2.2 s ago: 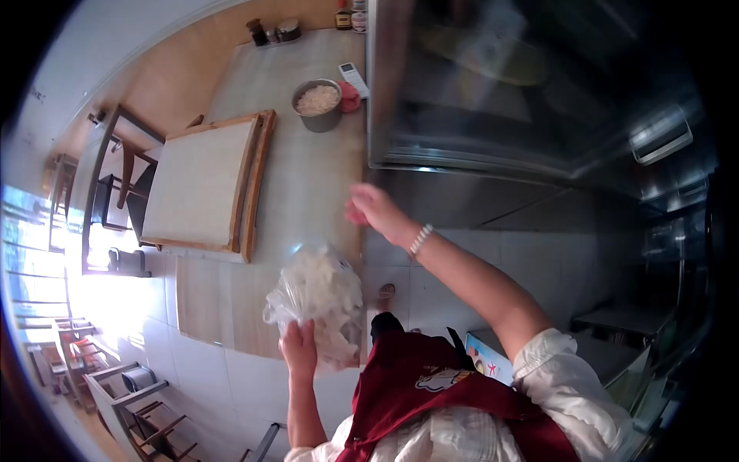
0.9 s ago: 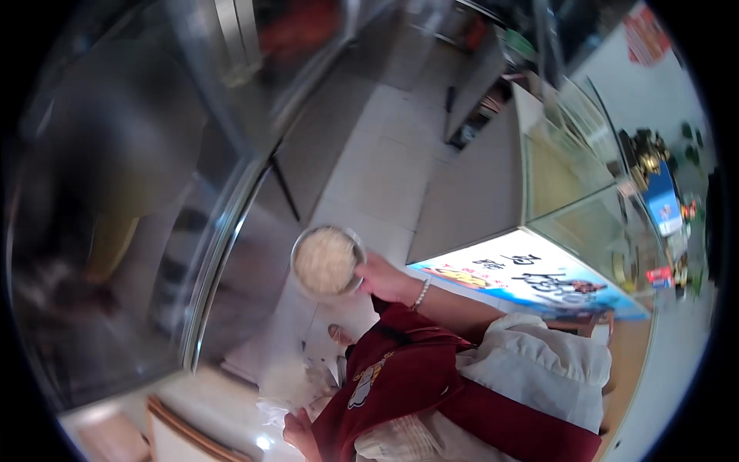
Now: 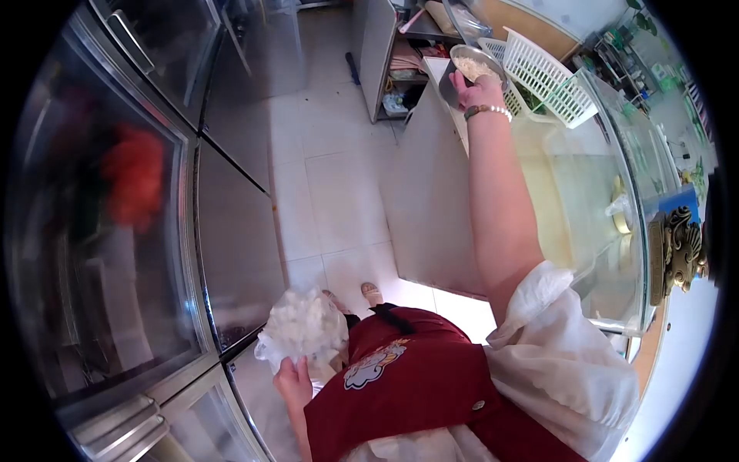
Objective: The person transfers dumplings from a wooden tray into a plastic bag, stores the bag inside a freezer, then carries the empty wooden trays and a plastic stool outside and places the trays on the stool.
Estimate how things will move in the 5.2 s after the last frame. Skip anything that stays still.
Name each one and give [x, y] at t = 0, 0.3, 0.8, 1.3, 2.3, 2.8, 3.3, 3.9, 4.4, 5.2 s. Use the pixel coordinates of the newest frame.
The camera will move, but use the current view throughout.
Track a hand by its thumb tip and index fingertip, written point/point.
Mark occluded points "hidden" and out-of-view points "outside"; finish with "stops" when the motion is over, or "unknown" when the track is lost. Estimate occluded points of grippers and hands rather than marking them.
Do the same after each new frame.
clear plastic bag of dumplings: [305, 330] [284, 315] [287, 309] [281, 250] [256, 193] [256, 144] [268, 130] [268, 145] [281, 148] [273, 134]
steel lower freezer door: [248, 81] [248, 81] [248, 81] [248, 81] [260, 74] [285, 57] [252, 90] stops
red cloth bag with plastic liner: hidden hidden hidden hidden hidden hidden hidden [232, 158] [234, 175] [250, 159]
left hand: [302, 359]/[297, 371] [281, 338]/[272, 347] [281, 319]/[274, 328] [272, 250]/[264, 259] [248, 178]/[242, 186] [249, 122]/[247, 131] [255, 113]/[257, 118] [237, 147]/[235, 148] [210, 173]/[204, 178] [259, 159]/[254, 161]
right hand: [475, 75]/[473, 70] [474, 70]/[466, 75] [284, 206]/[279, 209] [252, 149]/[247, 156] [297, 104]/[291, 107] [304, 82]/[302, 80] [257, 110]/[241, 115] [256, 140]/[254, 139] [267, 137]/[266, 136] [259, 120]/[258, 122]

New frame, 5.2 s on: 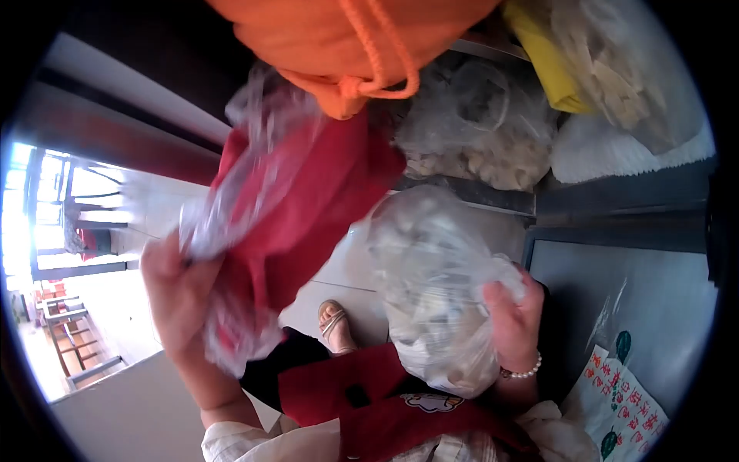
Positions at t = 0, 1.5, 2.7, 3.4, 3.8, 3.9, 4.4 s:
clear plastic bag of dumplings: [439, 289] [337, 108] [350, 113] [354, 124] hidden hidden hidden
red cloth bag with plastic liner: [289, 208] [264, 290] [269, 288] [285, 279] [303, 200] [332, 191] [340, 132]
left hand: [213, 262]/[217, 238] [229, 357]/[218, 338] [233, 364]/[226, 346] [246, 356]/[234, 336] [263, 236]/[253, 207] [296, 194]/[287, 157] [345, 53]/[334, 43]
right hand: [484, 284]/[483, 271] [337, 47]/[342, 41] [354, 55]/[361, 47] [363, 53]/[367, 44] [396, 171]/[373, 165] [390, 176]/[359, 170] [347, 58]/[324, 61]

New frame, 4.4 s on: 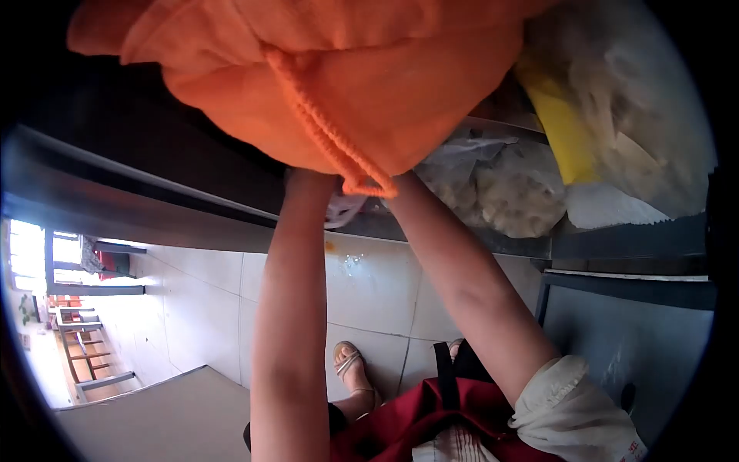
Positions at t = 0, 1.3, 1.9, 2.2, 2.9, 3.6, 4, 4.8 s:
steel lower freezer door: [624, 352] [624, 352] [624, 352] [624, 352] [624, 352] [524, 355] hidden hidden
red cloth bag with plastic liner: [343, 206] [299, 200] [299, 200] [299, 200] [299, 200] hidden hidden hidden
left hand: [348, 113]/[337, 100] [437, 166]/[425, 146] [302, 304]/[325, 259] unknown
right hand: [351, 115]/[330, 116] [453, 106]/[467, 86] [333, 199]/[343, 173] unknown

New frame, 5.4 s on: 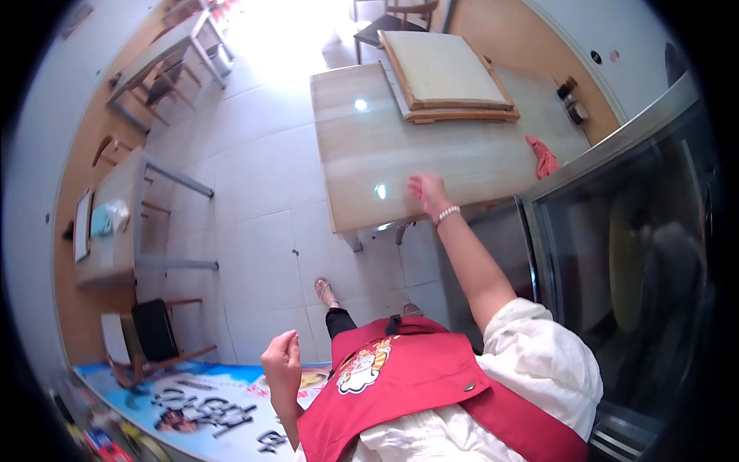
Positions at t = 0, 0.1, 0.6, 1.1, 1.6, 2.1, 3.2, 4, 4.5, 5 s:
wooden tray with cream surface: [442, 69] [442, 69] [442, 69] [432, 72] [389, 73] [349, 66] [219, 73] [228, 71] [216, 75] [204, 79]
wooden tray with white surface: [445, 113] [445, 113] [445, 113] [404, 100] [347, 103] [357, 116] [375, 70] [384, 111] [372, 126] [300, 52]
left hand: [294, 339]/[293, 333] [266, 314]/[265, 309] [223, 158]/[225, 156] [260, 89]/[264, 89] [333, 65]/[332, 67] [311, 60]/[318, 57] [193, 91]/[194, 89] [194, 87]/[198, 85] [190, 92]/[190, 92] [186, 97]/[187, 95]
right hand: [416, 174]/[413, 175] [421, 160]/[418, 162] [449, 117]/[449, 128] [449, 102]/[449, 109] [394, 107]/[402, 116] [350, 115]/[351, 120] [359, 104]/[359, 103] [440, 113]/[456, 116] [437, 131]/[443, 143] [355, 33]/[360, 41]

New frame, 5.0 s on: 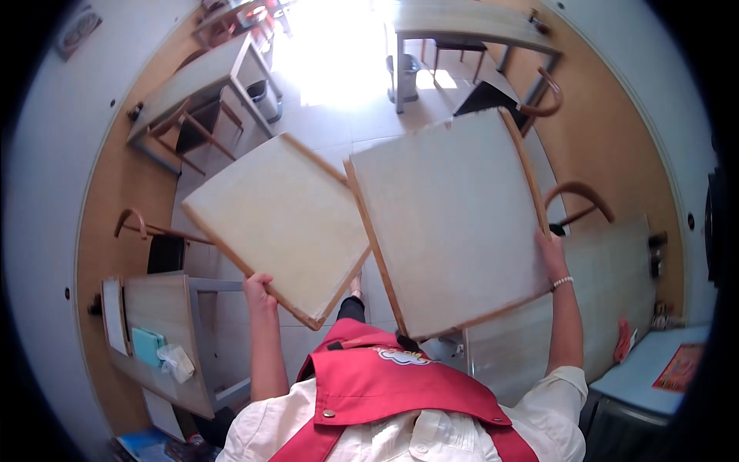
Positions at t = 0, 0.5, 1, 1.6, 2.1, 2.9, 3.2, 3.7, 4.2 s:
wooden tray with cream surface: [283, 225] [247, 127] [271, 45] outside outside outside outside outside outside
wooden tray with white surface: [448, 219] [328, 106] [315, 32] outside outside outside outside outside outside
left hand: [266, 276]/[263, 263] [251, 138]/[256, 124] [267, 40]/[270, 36] outside outside outside outside outside outside
right hand: [538, 232]/[538, 240] [396, 66]/[401, 77] [365, 3]/[368, 11] outside outside outside outside outside outside

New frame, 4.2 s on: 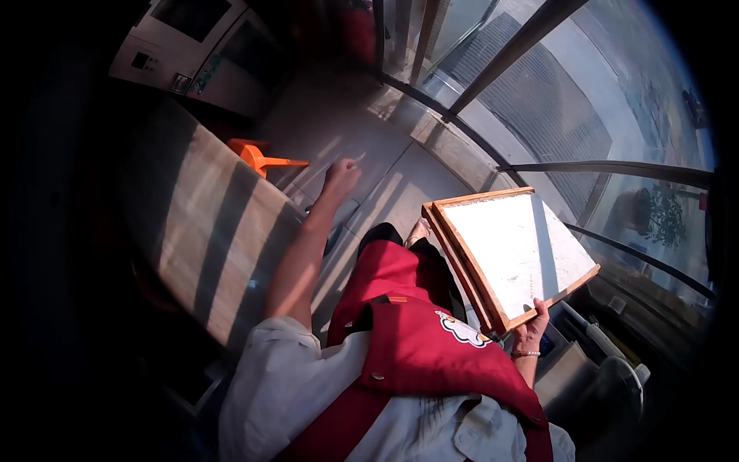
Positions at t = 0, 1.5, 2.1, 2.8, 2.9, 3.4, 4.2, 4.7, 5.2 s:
wooden tray with cream surface: [460, 271] [414, 200] [488, 285] [542, 151] [553, 122] [595, 73] [617, 47] outside outside
wooden tray with white surface: [514, 254] [466, 188] [534, 294] [579, 173] [588, 148] [609, 101] [629, 58] [589, 6] outside
orange plastic stool: [256, 158] [333, 117] [611, 214] [654, 68] [656, 43] hidden outside outside outside
clear plastic door curtain panel: [410, 46] [410, 46] [410, 46] outside outside hidden hidden hidden hidden
left hand: [358, 171]/[353, 161] [338, 119]/[329, 120] [571, 213]/[572, 196] [629, 84]/[621, 74] [631, 53]/[625, 47] unknown
right hand: [536, 300]/[533, 289] [491, 234]/[485, 230] [520, 309]/[515, 308] [583, 193]/[578, 195] [594, 168]/[589, 172] [613, 117]/[607, 116] [636, 65]/[630, 64] [602, 13]/[599, 15] outside

